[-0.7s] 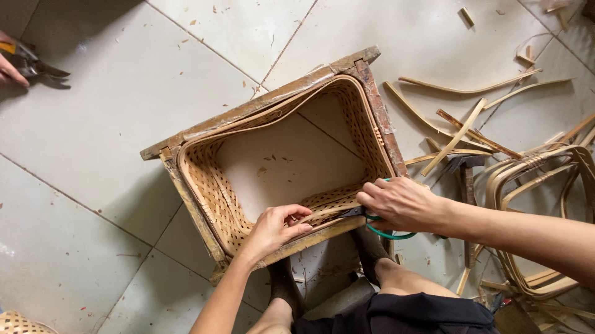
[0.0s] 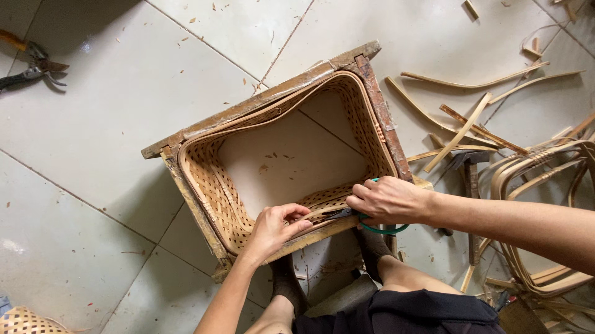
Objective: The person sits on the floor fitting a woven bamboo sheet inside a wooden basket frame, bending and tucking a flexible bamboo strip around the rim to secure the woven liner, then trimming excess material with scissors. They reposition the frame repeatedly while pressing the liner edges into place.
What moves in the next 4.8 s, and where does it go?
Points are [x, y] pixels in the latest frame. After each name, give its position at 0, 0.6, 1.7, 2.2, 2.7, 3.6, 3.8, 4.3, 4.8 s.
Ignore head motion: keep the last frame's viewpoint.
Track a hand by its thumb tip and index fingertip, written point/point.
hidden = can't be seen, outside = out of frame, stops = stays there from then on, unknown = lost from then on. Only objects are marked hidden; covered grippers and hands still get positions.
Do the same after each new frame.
green-handled scissors: [359, 213] [355, 213] [350, 215] [347, 215] [346, 216] [342, 216] [342, 216] [336, 215] [335, 217]
left hand: [310, 225]/[308, 213] [298, 231]/[297, 218] [301, 228]/[297, 221] [298, 226]/[296, 219] [300, 226]/[297, 219] [295, 230]/[294, 221] stops
right hand: [363, 226]/[360, 199] [362, 224]/[356, 198] [357, 226]/[354, 200] [353, 226]/[350, 201] [352, 227]/[350, 201] [349, 224]/[344, 201] [348, 222]/[345, 201] [341, 227]/[340, 201] [339, 226]/[338, 203]

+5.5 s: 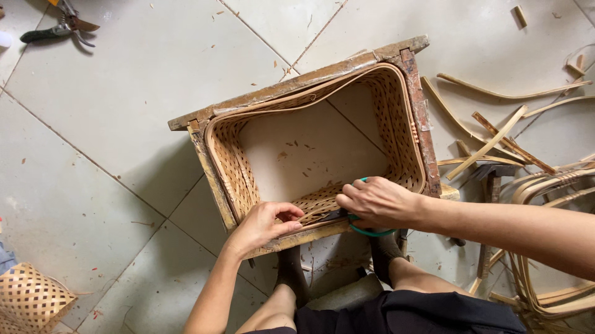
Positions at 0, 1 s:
green-handled scissors: [351, 214] [456, 185]
left hand: [301, 228]/[302, 215] [336, 238]/[335, 199]
right hand: [356, 226]/[354, 200] [451, 188]/[463, 182]

